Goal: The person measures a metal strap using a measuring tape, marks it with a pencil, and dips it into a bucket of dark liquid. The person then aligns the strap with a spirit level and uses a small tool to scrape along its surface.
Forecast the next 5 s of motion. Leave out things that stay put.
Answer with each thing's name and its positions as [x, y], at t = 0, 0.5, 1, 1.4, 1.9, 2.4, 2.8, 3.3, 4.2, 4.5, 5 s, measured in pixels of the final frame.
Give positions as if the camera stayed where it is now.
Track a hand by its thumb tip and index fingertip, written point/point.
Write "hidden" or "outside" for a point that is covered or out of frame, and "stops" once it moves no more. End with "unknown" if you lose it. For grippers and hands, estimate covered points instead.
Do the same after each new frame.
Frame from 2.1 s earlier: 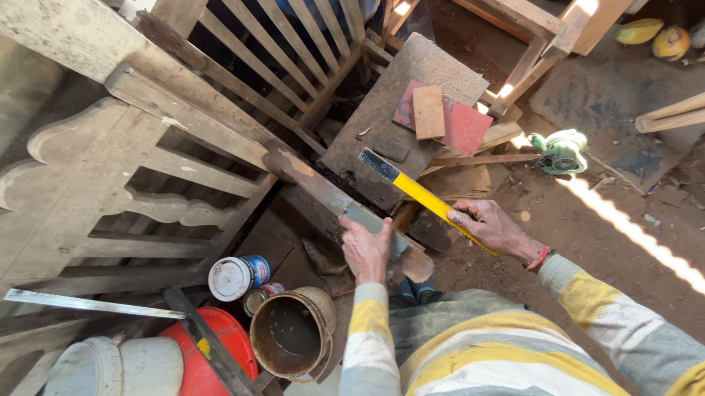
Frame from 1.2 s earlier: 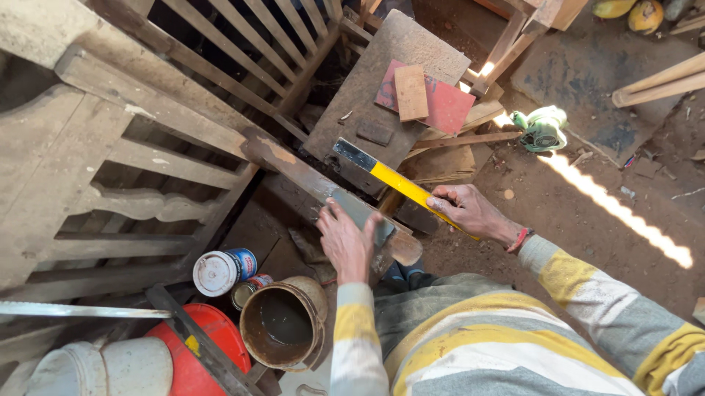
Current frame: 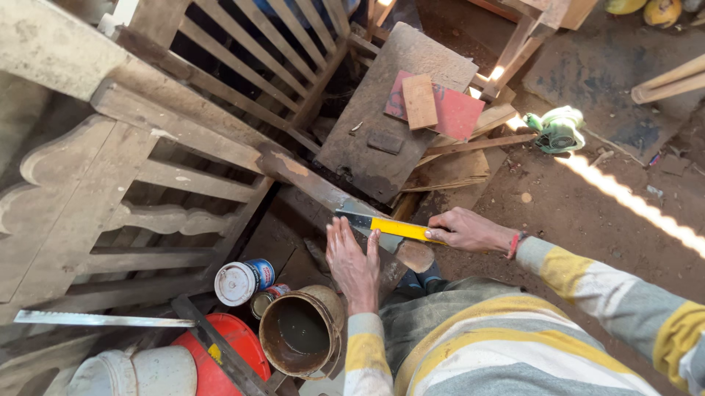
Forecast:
left hand: [379, 230]/[340, 218] [390, 224]/[337, 213] [398, 229]/[352, 223] [398, 228]/[355, 223] [401, 229]/[355, 223] [400, 229]/[352, 221] [399, 227]/[347, 215] [401, 230]/[353, 210] [402, 230]/[343, 215] stops
right hand: [428, 234]/[436, 234] [429, 235]/[434, 231] [425, 235]/[435, 231] [425, 234]/[435, 232] [428, 232]/[437, 229] [425, 235]/[437, 232] [422, 235]/[431, 226] [399, 214]/[386, 208] [423, 236]/[436, 234] stops

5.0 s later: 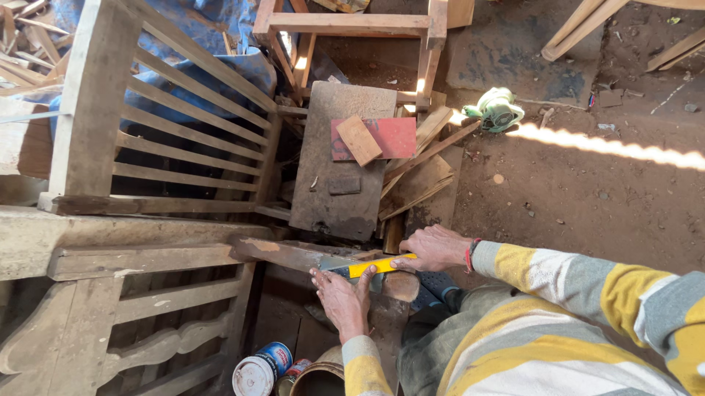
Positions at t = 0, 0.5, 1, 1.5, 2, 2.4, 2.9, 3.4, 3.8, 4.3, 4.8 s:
right hand: [395, 265]/[410, 255] [395, 265]/[415, 255] [395, 267]/[410, 255] [395, 266]/[410, 254] [456, 147]/[434, 159] [403, 267]/[388, 243] [400, 273]/[396, 256] [403, 270]/[399, 256] [403, 274]/[393, 260] [403, 272]/[394, 261] [410, 271]/[391, 263]

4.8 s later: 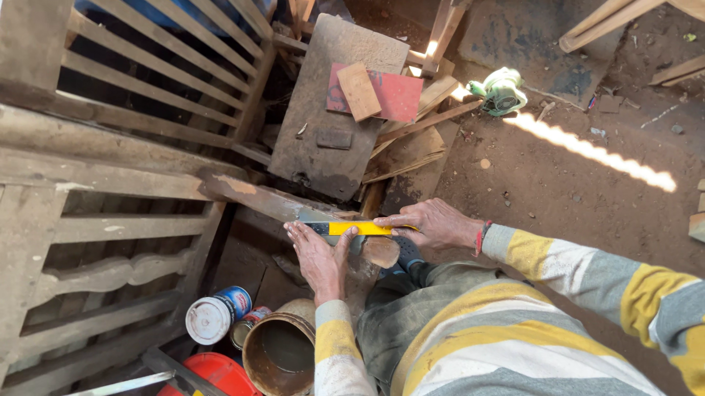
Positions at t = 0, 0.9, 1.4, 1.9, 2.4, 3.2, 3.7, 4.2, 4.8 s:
yellow and black flat metal blade: [362, 228] [364, 229] [341, 222] [392, 238] [384, 244] [363, 236] [396, 248] [388, 245] [385, 247]
left hand: [356, 229]/[294, 223] [359, 230]/[296, 223] [334, 223]/[272, 218] [386, 240]/[319, 230] [380, 249]/[317, 235] [361, 247]/[296, 234] [383, 250]/[310, 237] [388, 250]/[315, 232] [382, 249]/[309, 232]
right hand: [394, 236]/[376, 224] [403, 238]/[374, 228] [367, 228]/[349, 222] [429, 250]/[407, 239] [423, 252]/[399, 242] [409, 239]/[382, 237] [431, 260]/[406, 248] stops

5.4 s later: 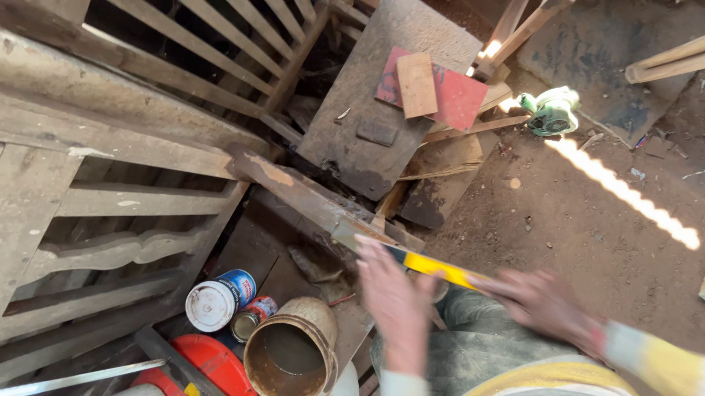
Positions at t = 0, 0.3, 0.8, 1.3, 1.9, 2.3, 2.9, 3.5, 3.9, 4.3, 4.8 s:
yellow and black flat metal blade: [445, 271] [351, 217] [377, 238] [434, 266] [419, 264] [420, 274] [399, 218] [435, 236] [436, 217] [411, 248] [407, 245]
left hand: [443, 275]/[367, 237] [346, 216]/[276, 190] [376, 248]/[305, 220] [432, 275]/[353, 240] [420, 272]/[343, 241] [414, 280]/[345, 246] [365, 231]/[311, 213] [398, 215]/[392, 214] [392, 188]/[390, 191] [367, 219]/[367, 215] [366, 213]/[368, 202]
right hand: [491, 297]/[464, 274] [392, 233]/[371, 220] [427, 256]/[404, 241] [488, 288]/[458, 271] [473, 287]/[449, 274] [476, 301]/[447, 280] [436, 240]/[420, 221] [563, 244]/[547, 215] outside/[666, 86] [449, 278]/[413, 264] [454, 301]/[424, 246]

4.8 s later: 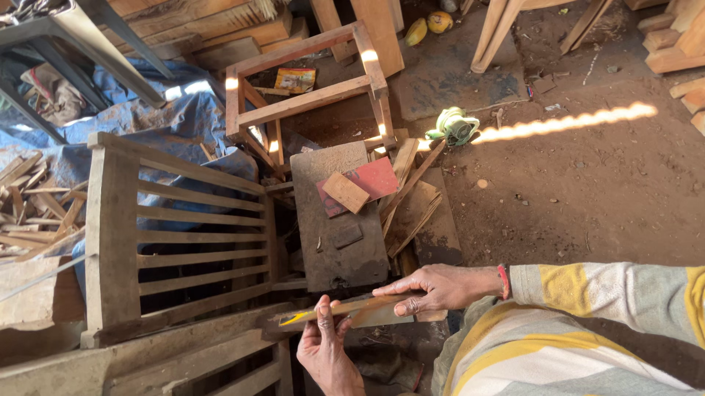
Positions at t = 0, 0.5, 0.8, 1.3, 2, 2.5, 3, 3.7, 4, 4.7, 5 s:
yellow and black flat metal blade: [361, 305] [361, 297] [363, 309] [374, 327] [396, 309] [389, 311] [359, 322] [352, 330] [394, 314] [344, 327] [433, 312]
left hand: [323, 305]/[327, 297] [334, 315]/[324, 293] [342, 333]/[327, 311] [343, 349]/[332, 337] [375, 321]/[343, 332] [386, 311]/[337, 331] [357, 327]/[302, 353] [348, 330]/[294, 356] [398, 315]/[338, 340] [337, 327]/[286, 350] [425, 313]/[359, 333]
right hand: [398, 318]/[376, 297] [413, 297]/[384, 275] [418, 302]/[384, 283] [419, 314]/[389, 303] [415, 299]/[418, 296] [425, 300]/[404, 305] [393, 309]/[383, 313] [382, 319]/[366, 323] [435, 304]/[413, 307] [374, 316]/[360, 319] [500, 298]/[463, 303]

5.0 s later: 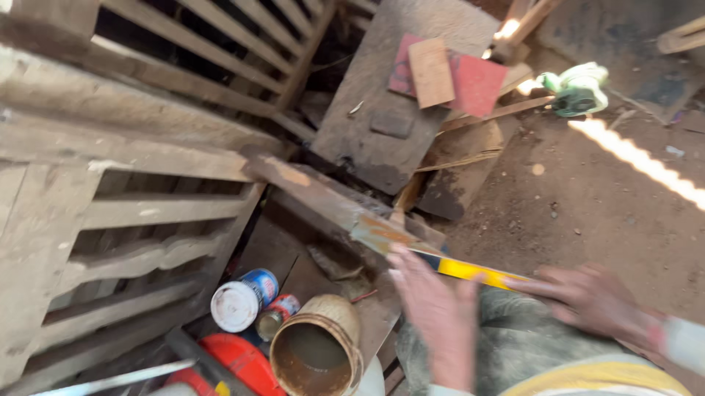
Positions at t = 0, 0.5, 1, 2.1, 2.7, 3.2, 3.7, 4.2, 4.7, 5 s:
yellow and black flat metal blade: [479, 274] [429, 250] [387, 226] [379, 221] [376, 233] [366, 222] [379, 218] [406, 239] [478, 270] [372, 225]
left hand: [482, 275]/[395, 245] [430, 258]/[354, 226] [387, 228]/[308, 206] [375, 219]/[303, 200] [368, 234]/[298, 214] [365, 219]/[293, 204] [375, 216]/[304, 198] [405, 247]/[330, 221] [474, 271]/[390, 235] [369, 224]/[293, 202]
right hand: [551, 306]/[504, 282] [478, 276]/[455, 258] [435, 243]/[416, 234] [421, 232]/[402, 224] [415, 247]/[393, 238] [406, 236]/[383, 226] [423, 232]/[399, 222] [456, 259]/[433, 243] [543, 307]/[498, 278] [411, 238]/[387, 227]

